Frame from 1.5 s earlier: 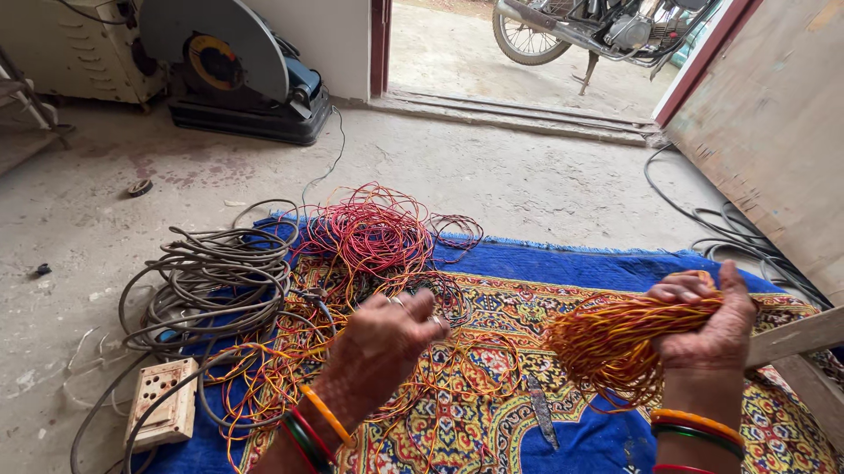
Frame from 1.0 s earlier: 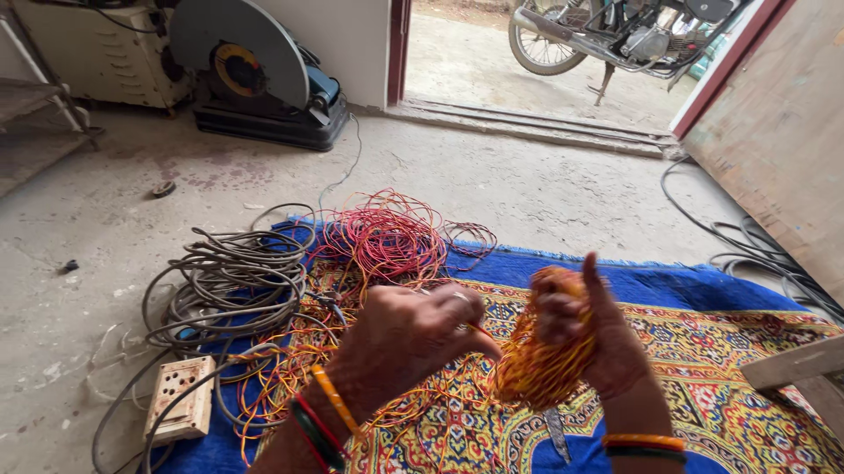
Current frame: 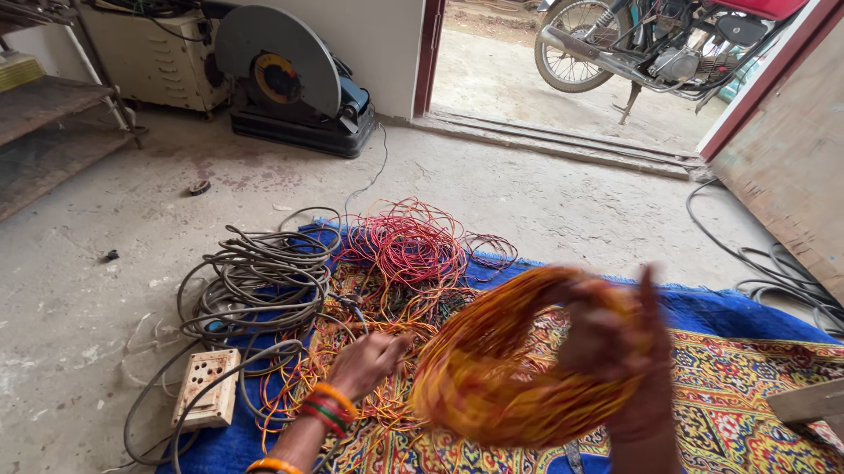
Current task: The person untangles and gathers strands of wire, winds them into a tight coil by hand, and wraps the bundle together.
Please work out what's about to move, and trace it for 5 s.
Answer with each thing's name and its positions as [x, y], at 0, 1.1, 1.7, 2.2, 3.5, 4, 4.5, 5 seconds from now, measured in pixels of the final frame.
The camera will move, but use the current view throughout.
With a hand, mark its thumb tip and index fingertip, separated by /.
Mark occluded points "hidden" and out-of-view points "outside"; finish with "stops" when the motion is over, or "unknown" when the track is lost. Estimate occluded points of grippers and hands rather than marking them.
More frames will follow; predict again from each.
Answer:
orange-red twisted wire coil: [521, 362] [644, 374] [556, 373] [471, 403] [647, 378] [571, 382] [466, 413] [460, 409]
left hand: [405, 337]/[388, 373] [485, 389]/[470, 388] [541, 415]/[515, 385] [495, 349]/[475, 310] [402, 327]/[371, 349] [487, 339]/[489, 338] [512, 309]/[511, 307] [460, 322]/[446, 339]
right hand: [653, 270]/[578, 286] [805, 317]/[738, 327] [608, 284]/[552, 309] [534, 325]/[470, 366] [794, 317]/[746, 338] [634, 299]/[600, 313] [537, 323]/[470, 359] [527, 317]/[460, 355]

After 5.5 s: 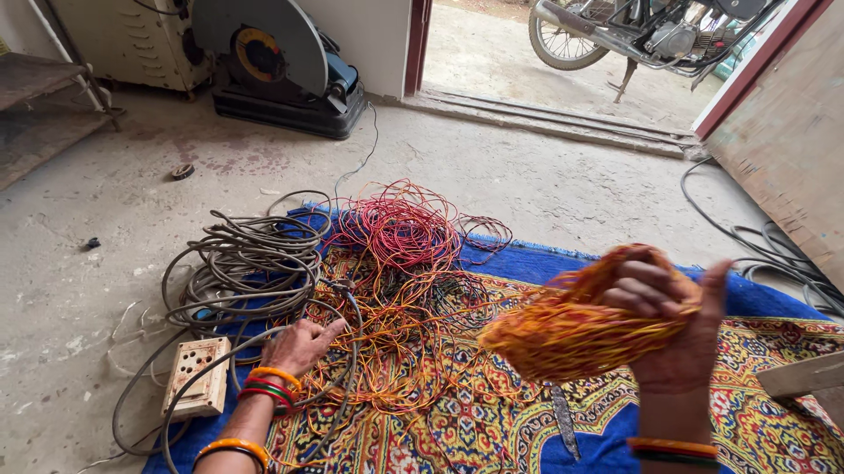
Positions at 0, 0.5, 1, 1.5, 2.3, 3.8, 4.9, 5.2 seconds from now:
orange-red twisted wire coil: [587, 323] [628, 336] [632, 336] [576, 326] [449, 381] [613, 352] [464, 378] [455, 376]
left hand: [343, 323]/[313, 356] [378, 348]/[361, 353] [491, 393]/[472, 393] [525, 360]/[509, 349] [451, 307]/[438, 307] [453, 348]/[441, 338] [459, 324]/[438, 320] [443, 306]/[422, 313]
right hand: [741, 260]/[653, 263] [790, 295]/[726, 288] [772, 297]/[715, 291] [576, 256]/[550, 268] [479, 314]/[429, 357] [703, 302]/[658, 308] [509, 299]/[450, 354] [474, 319]/[445, 360]

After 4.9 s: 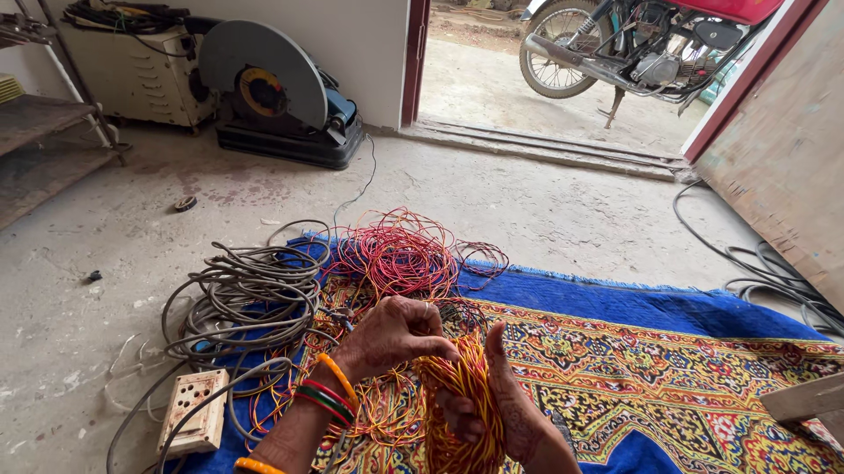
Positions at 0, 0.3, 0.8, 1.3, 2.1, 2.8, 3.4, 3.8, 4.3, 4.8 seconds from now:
orange-red twisted wire coil: [462, 408] [453, 406] [575, 352] [655, 381] [526, 380] [447, 419] [565, 344] [637, 387] [527, 384] [442, 425]
left hand: [455, 353]/[434, 349] [439, 335]/[420, 342] [415, 383]/[384, 403] [389, 357]/[386, 361] [493, 357]/[485, 344] [464, 344]/[433, 343] [388, 409]/[356, 438] [435, 409]/[381, 422] [488, 370]/[478, 369] [469, 373]/[450, 357]
right hand: [504, 327]/[447, 384] [469, 348]/[442, 390] [682, 287]/[649, 291] [774, 337]/[739, 342] [568, 305]/[543, 320] [484, 350]/[435, 372] [694, 289]/[645, 302] [749, 325]/[712, 341] [562, 317]/[544, 316] [491, 341]/[437, 372]

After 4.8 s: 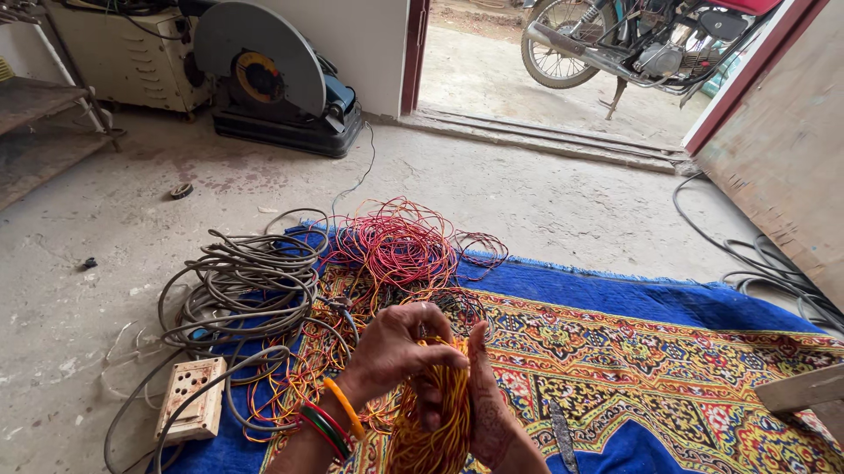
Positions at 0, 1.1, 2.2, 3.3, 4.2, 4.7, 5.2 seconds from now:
orange-red twisted wire coil: [433, 411] [551, 364] [674, 368] [557, 374] [462, 404] [617, 357] [591, 358]
left hand: [460, 359]/[442, 344] [430, 365]/[418, 382] [349, 369]/[344, 373] outside [421, 301]/[401, 327] [353, 315]/[357, 326] [360, 229]/[343, 246]
right hand: [484, 329]/[429, 359] [709, 271]/[649, 286] [843, 342]/[796, 336] [631, 294]/[599, 305] [520, 333]/[476, 351] [762, 309]/[711, 304] [719, 300]/[668, 298]

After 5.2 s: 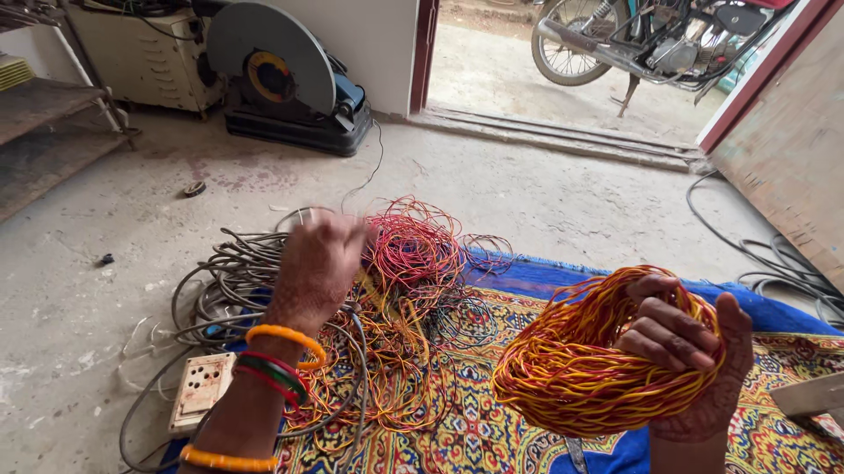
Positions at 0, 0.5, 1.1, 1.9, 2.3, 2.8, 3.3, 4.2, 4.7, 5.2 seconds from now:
orange-red twisted wire coil: [600, 355] [593, 365] [652, 362] [624, 380] [532, 360] [488, 395] [479, 393] [453, 400] [486, 424] [474, 413]
left hand: [372, 225]/[356, 242] [342, 300]/[346, 310] [396, 386]/[398, 394] [497, 389]/[473, 396] [521, 399]/[496, 369] [477, 366]/[459, 339] [405, 258]/[407, 263] [400, 290]/[394, 276] [461, 455]/[489, 388] [452, 455]/[461, 344]
right hand: [731, 300]/[679, 297] [718, 298]/[672, 299] [799, 325]/[758, 323] [677, 301]/[672, 316] [528, 305]/[502, 337] [493, 405]/[478, 377] [489, 421]/[463, 394] [472, 438]/[435, 407] [467, 453]/[462, 444] [459, 450]/[438, 433]

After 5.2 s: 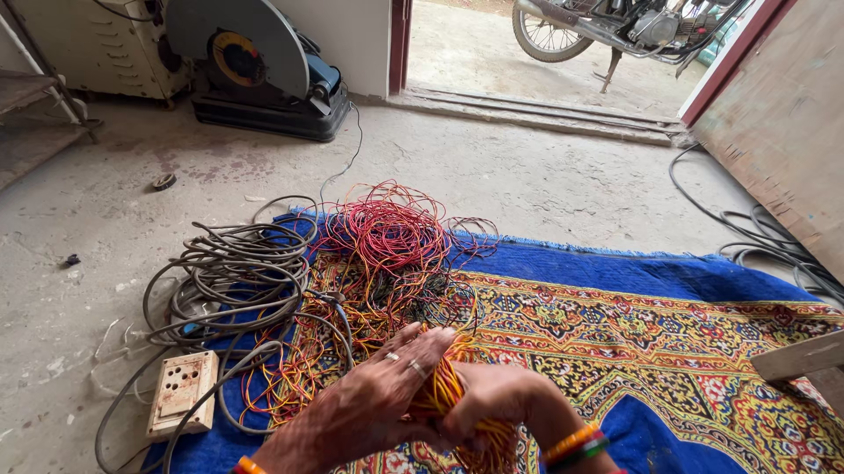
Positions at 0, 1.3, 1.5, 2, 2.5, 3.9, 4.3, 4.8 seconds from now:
orange-red twisted wire coil: [462, 402] [446, 391] [444, 384] [437, 366] [436, 387] [446, 383] [447, 383] [458, 381]
left hand: [440, 447]/[444, 332] [406, 388]/[441, 329] [410, 385]/[436, 320] [431, 336]/[450, 283] [426, 349]/[451, 280] [409, 360]/[425, 338] [428, 374]/[425, 346] [415, 342]/[410, 359]
right hand: [449, 439]/[427, 423] [411, 382]/[420, 335] [417, 382]/[429, 355] [419, 355]/[424, 339] [424, 357]/[435, 340] [449, 343]/[455, 350] [449, 344]/[457, 354] [446, 363]/[455, 353]

